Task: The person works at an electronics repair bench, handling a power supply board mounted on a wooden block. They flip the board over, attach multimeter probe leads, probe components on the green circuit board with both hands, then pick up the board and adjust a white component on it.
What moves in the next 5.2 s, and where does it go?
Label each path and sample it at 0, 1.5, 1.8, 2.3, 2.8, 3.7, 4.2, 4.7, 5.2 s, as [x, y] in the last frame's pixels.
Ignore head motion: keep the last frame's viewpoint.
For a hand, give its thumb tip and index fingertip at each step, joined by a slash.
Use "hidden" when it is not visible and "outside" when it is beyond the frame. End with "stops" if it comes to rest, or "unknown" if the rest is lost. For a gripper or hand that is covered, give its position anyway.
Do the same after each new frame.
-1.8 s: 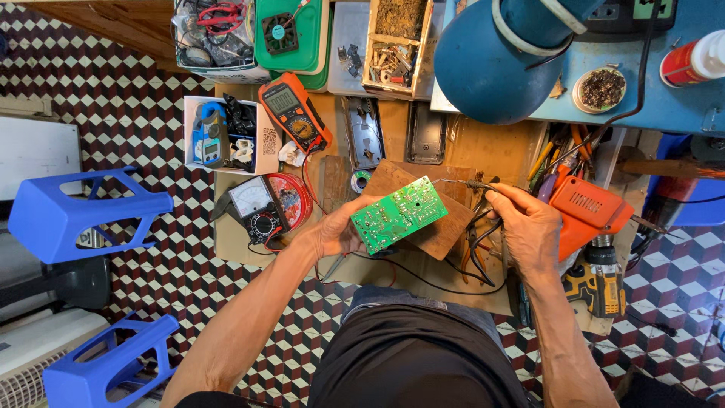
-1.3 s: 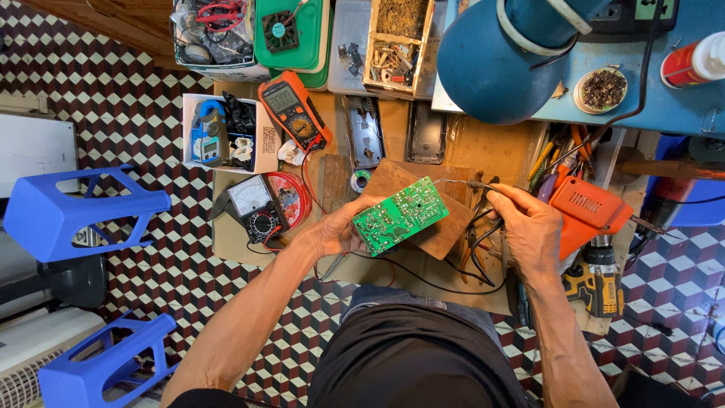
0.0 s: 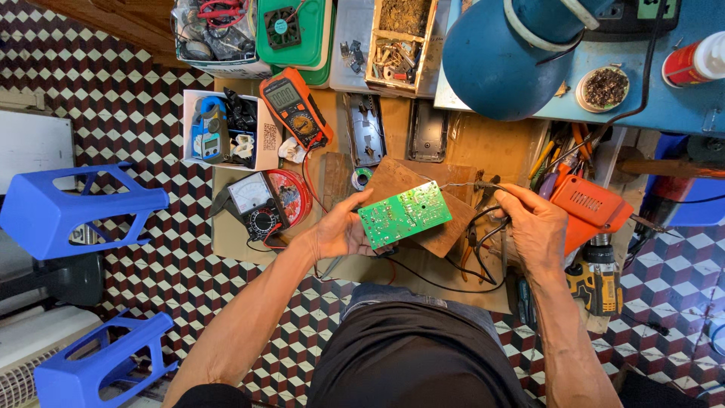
left hand: [367, 188]/[396, 224] [355, 177]/[389, 226] [353, 180]/[389, 222] [335, 192]/[367, 212] [324, 212]/[327, 206] [318, 245]/[312, 242] [314, 250]/[309, 251] [310, 251]/[302, 242] [411, 246]/[381, 189]

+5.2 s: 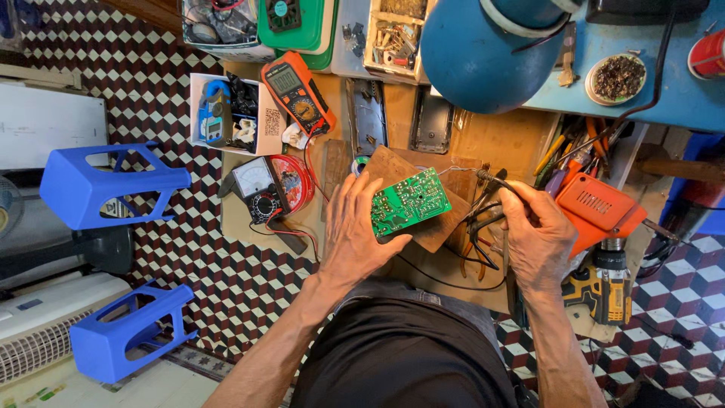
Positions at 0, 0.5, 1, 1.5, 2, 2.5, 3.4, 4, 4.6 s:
green power supply circuit board: [406, 204] [405, 204] [399, 205] [390, 209] [394, 216] [394, 219] [398, 226] [391, 211] [393, 216]
black output cable with plug: [489, 202] [488, 204] [498, 193] [468, 235] [473, 222] [486, 203] [492, 188] [487, 205] [487, 181]
left hand: [406, 237]/[377, 178] [404, 227]/[384, 182] [394, 226]/[379, 181] [387, 230]/[375, 184] [388, 243]/[379, 190] [388, 246]/[383, 196] [385, 255]/[388, 202] [382, 230]/[380, 182] [386, 238]/[375, 185]
right hand: [505, 194]/[506, 182] [503, 193]/[505, 181] [511, 205]/[509, 194] [479, 237]/[468, 235] [468, 232]/[470, 225] [469, 213]/[469, 187] [479, 189]/[503, 174] [476, 235]/[467, 217] [486, 214]/[504, 210]

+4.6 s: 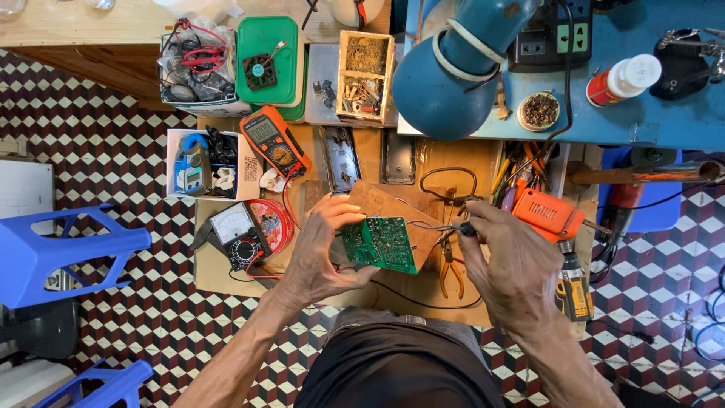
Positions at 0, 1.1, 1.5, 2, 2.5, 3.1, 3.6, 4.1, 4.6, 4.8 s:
green power supply circuit board: [378, 244] [397, 230] [400, 230] [389, 235] [373, 232] [371, 230] [370, 233] [379, 238] [397, 240] [400, 238]
black output cable with plug: [459, 202] [460, 184] [458, 183] [463, 182] [464, 156] [463, 152] [461, 154] [461, 156] [460, 173] [459, 174]
left hand: [372, 267]/[359, 217] [389, 248]/[378, 213] [391, 249]/[379, 215] [380, 267]/[375, 230] [349, 241]/[378, 235] [342, 237]/[371, 236] [342, 233]/[383, 233] [357, 243]/[387, 243] [389, 270]/[377, 231] [394, 269]/[378, 228]
right hand: [461, 231]/[477, 224] [453, 230]/[463, 221] [455, 234]/[464, 223] [458, 215]/[470, 199] [431, 185]/[444, 176] [420, 180]/[435, 170] [417, 181]/[428, 174] [428, 186]/[440, 176] [455, 198]/[466, 189] [458, 199]/[469, 190]

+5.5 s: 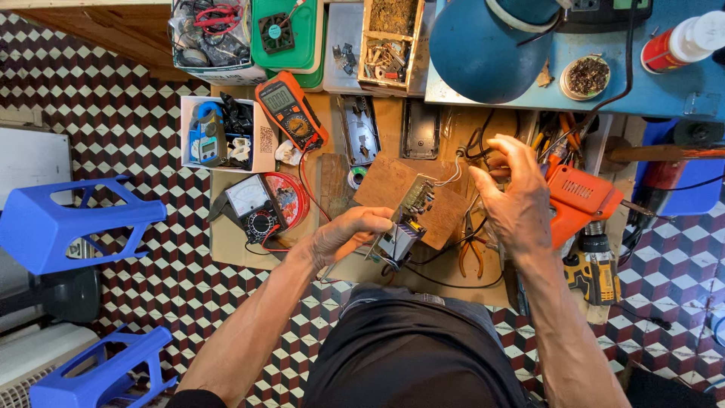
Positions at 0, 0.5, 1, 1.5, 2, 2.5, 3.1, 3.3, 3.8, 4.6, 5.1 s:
green power supply circuit board: [406, 221] [407, 220] [405, 231] [402, 235] [402, 232] [389, 219] [378, 219] [379, 220] [383, 216] [417, 232] [433, 224]
left hand: [385, 224]/[407, 222] [382, 222]/[412, 222] [386, 238]/[407, 228] [381, 245]/[412, 226] [380, 241]/[412, 228] [358, 219]/[403, 224] [347, 215]/[402, 228] [345, 214]/[402, 228] [350, 213]/[409, 224] [401, 243]/[419, 227] [427, 261]/[401, 219]
right hand: [474, 170]/[491, 145] [426, 219]/[429, 208] [425, 225]/[427, 218] [420, 229]/[424, 222] [423, 234]/[422, 221] [445, 220]/[446, 203] [458, 236]/[458, 222] [461, 238]/[461, 223] [465, 237]/[465, 224] [445, 239]/[435, 215] [495, 225]/[464, 228]

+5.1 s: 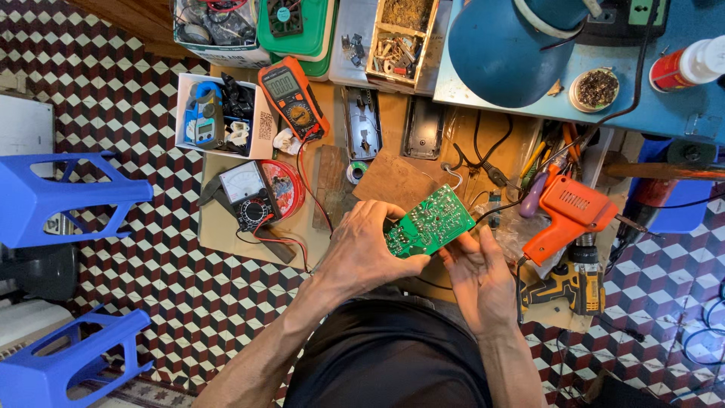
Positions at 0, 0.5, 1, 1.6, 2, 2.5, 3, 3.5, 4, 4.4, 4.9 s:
green power supply circuit board: [431, 223] [428, 225] [415, 202] [418, 197] [413, 196] [406, 202] stops
left hand: [422, 260]/[399, 216] [417, 249]/[399, 212] [406, 225]/[391, 189] [410, 219]/[398, 184] [413, 223]/[400, 177] [361, 217]/[363, 212] [399, 273]/[387, 273] [330, 199]/[321, 180] [314, 132]/[302, 124] [317, 108]/[305, 102] [314, 102]/[305, 105]
right hand: [492, 229]/[460, 230] [490, 224]/[440, 219] [523, 241]/[471, 231] [523, 243]/[474, 233] [522, 247]/[477, 238] [512, 269]/[498, 260] [498, 268]/[488, 261] [471, 268]/[461, 263] [454, 285]/[447, 283] [446, 293]/[441, 291] [445, 301]/[440, 299]

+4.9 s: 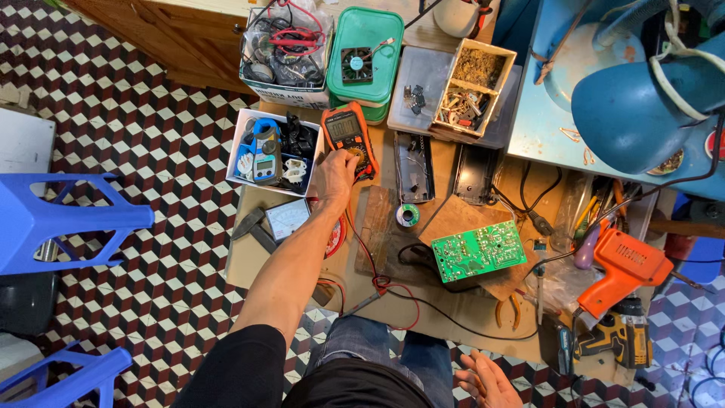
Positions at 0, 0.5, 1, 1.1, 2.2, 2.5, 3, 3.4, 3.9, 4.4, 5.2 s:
red and black multimeter probe leads: [382, 283] [382, 283] [382, 283] [382, 283] [382, 283] [382, 283] [382, 283] [381, 278] [394, 293] [428, 311] [492, 324]
left hand: [366, 143]/[356, 145] [358, 146]/[352, 141] [373, 261]/[365, 258] [373, 250]/[367, 246] [369, 145]/[362, 139] [367, 142]/[360, 141] [376, 178]/[366, 178] [396, 266]/[379, 271] [372, 265]/[375, 276] [362, 245]/[362, 255] [456, 327]/[459, 306]
right hand: [482, 348]/[471, 344] [480, 357]/[470, 351] [474, 359]/[463, 353] [473, 360]/[463, 354] [461, 346]/[452, 341] [456, 343]/[448, 338] [463, 351]/[454, 343] [443, 331]/[432, 330] [466, 301]/[450, 302] [566, 371]/[547, 344] [491, 357]/[471, 347]

